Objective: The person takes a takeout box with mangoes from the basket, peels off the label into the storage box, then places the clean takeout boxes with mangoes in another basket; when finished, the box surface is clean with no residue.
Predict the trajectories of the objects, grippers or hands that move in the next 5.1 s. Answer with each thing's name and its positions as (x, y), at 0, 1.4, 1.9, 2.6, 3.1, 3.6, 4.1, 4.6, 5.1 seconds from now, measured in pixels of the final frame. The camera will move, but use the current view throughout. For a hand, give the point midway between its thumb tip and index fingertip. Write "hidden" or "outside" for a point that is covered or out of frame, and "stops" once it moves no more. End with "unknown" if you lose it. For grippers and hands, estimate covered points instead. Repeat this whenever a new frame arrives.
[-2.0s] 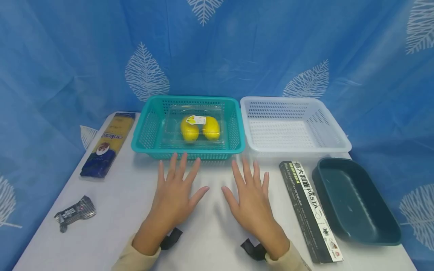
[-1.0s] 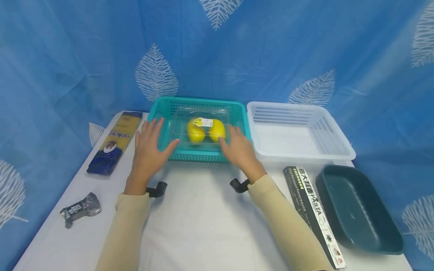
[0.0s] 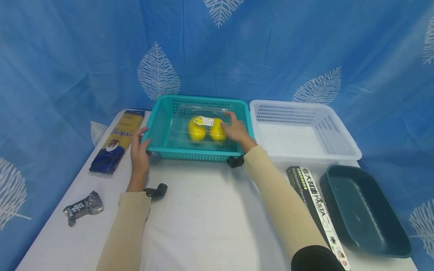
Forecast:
clear plastic takeout box with mangoes: (201, 126) (203, 120) (206, 126) (216, 160) (224, 192) (232, 198) (235, 195) stops
white and yellow sticker label: (204, 121) (205, 113) (211, 120) (223, 155) (230, 187) (238, 194) stops
left hand: (146, 133) (146, 132) (145, 132) (146, 132) (146, 133) (146, 132) (146, 132) (137, 133) (165, 162)
right hand: (225, 116) (230, 110) (239, 115) (256, 148) (261, 179) (267, 187) stops

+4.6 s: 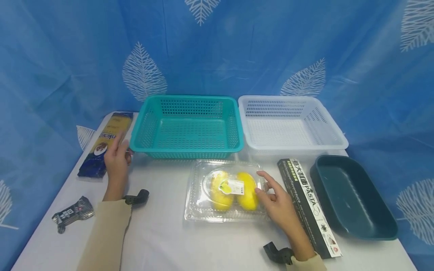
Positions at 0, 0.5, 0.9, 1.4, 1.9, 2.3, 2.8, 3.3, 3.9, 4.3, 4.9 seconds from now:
left hand: (124, 135) (155, 164) (192, 186) (199, 193) stops
right hand: (258, 182) (257, 182) (257, 182) (257, 182) (256, 180) (250, 175) (236, 186) (236, 189) (234, 190) (234, 188) (241, 187)

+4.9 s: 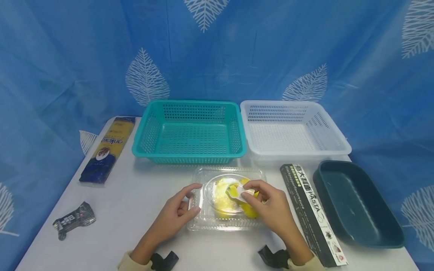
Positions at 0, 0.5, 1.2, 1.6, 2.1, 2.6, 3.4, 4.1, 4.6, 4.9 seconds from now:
clear plastic takeout box with mangoes: (228, 198) (232, 199) (232, 200) (232, 199) (232, 199) (231, 199) (231, 200) (232, 199) (240, 193) (247, 186)
white and yellow sticker label: (239, 192) (275, 187) (339, 194) (359, 196) (346, 202) (345, 206) (338, 199) stops
left hand: (202, 198) (203, 198) (202, 198) (202, 197) (202, 198) (202, 197) (201, 198) (202, 198) (205, 190) (208, 180)
right hand: (244, 193) (282, 191) (348, 196) (370, 197) (356, 202) (351, 194) (332, 151) stops

